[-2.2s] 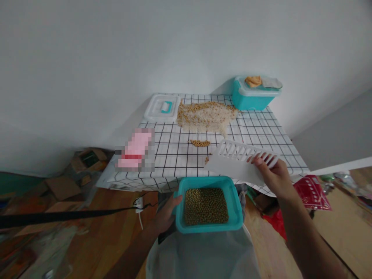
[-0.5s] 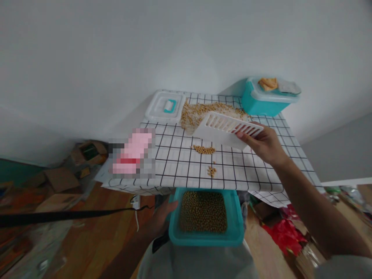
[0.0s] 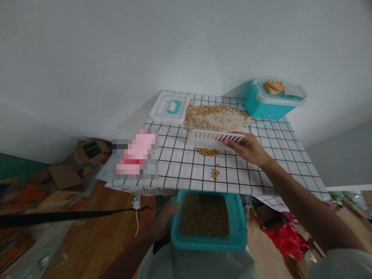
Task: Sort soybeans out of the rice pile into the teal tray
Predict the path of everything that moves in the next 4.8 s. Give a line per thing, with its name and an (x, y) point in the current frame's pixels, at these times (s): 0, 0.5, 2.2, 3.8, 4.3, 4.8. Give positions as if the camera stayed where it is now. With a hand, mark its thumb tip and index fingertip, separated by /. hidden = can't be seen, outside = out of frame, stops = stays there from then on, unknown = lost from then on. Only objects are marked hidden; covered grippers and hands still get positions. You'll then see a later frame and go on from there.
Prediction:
white slotted plastic scraper: (215, 140) (215, 142) (248, 159) (238, 164) (232, 202) (244, 159)
right hand: (225, 143)/(220, 140) (224, 146)/(219, 141) (258, 169)/(252, 161) (250, 172)/(244, 165) (255, 216)/(242, 205) (256, 169)/(251, 161)

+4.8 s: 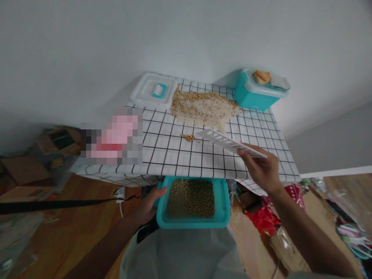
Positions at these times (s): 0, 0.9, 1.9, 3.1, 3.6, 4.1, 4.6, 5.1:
teal tray with soybeans: (194, 202) (190, 202) (191, 205) hidden (275, 119) (279, 116) stops
white slotted plastic scraper: (230, 144) (202, 135) (241, 188) (308, 135) (293, 118) (271, 147) (224, 151) (216, 155)
left hand: (170, 188)/(177, 182) (164, 187)/(174, 182) (165, 191)/(175, 189) unknown
right hand: (241, 154)/(236, 146) (210, 141)/(204, 135) (251, 200)/(246, 190) (329, 129)/(318, 132) (310, 114)/(302, 116) (273, 156)/(273, 151) (238, 167)/(234, 151) (232, 171)/(221, 155)

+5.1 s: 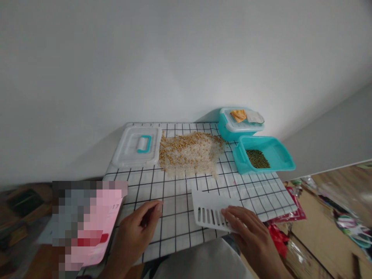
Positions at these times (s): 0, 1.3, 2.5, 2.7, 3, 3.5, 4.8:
white slotted plastic scraper: (217, 210) (219, 192) stops
orange cloth: (238, 115) (238, 115) (238, 115) (238, 115) (240, 113) (257, 105) (276, 189)
left hand: (161, 210)/(161, 206) (160, 210)/(159, 207) (231, 119)/(224, 120) (232, 114)/(225, 114) (243, 118)/(240, 110) (256, 109)/(254, 105) (252, 121)/(250, 116)
right hand: (237, 228)/(223, 214) (234, 209)/(219, 200) (232, 202)/(217, 192) (232, 201)/(217, 192) (229, 201)/(217, 192) (231, 201)/(218, 192) (273, 143)/(267, 135)

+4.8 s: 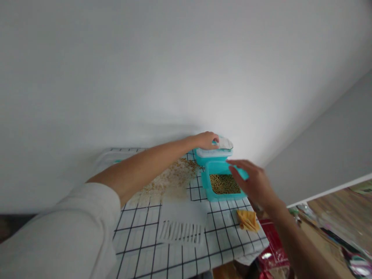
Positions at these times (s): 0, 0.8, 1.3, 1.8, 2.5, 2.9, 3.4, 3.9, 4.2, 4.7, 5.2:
white cleaning pad: (224, 143) (201, 129) (105, 152) (107, 165) stops
empty teal box: (212, 158) (212, 158) (212, 158) (212, 158) (210, 158) (211, 158) (209, 158) (210, 157) (212, 156) (213, 149) (211, 138)
translucent lid with teal handle: (214, 150) (214, 150) (214, 150) (214, 150) (212, 146) (212, 147) (210, 146) (211, 146) (214, 146) (215, 139) (214, 131)
left hand: (220, 148)/(219, 143) (197, 127)/(197, 129) (110, 156)/(116, 153) (117, 161)/(111, 158) (202, 145)/(199, 146) (201, 146)/(199, 147) unknown
right hand: (229, 170)/(225, 162) (207, 127)/(208, 127) (190, 133)/(190, 134) (229, 141)/(232, 139) (225, 143)/(227, 143) (225, 145)/(227, 144) (210, 146)/(210, 142) (211, 145)/(211, 140) (220, 140)/(222, 136) (225, 133)/(228, 132) (229, 118)/(231, 119)

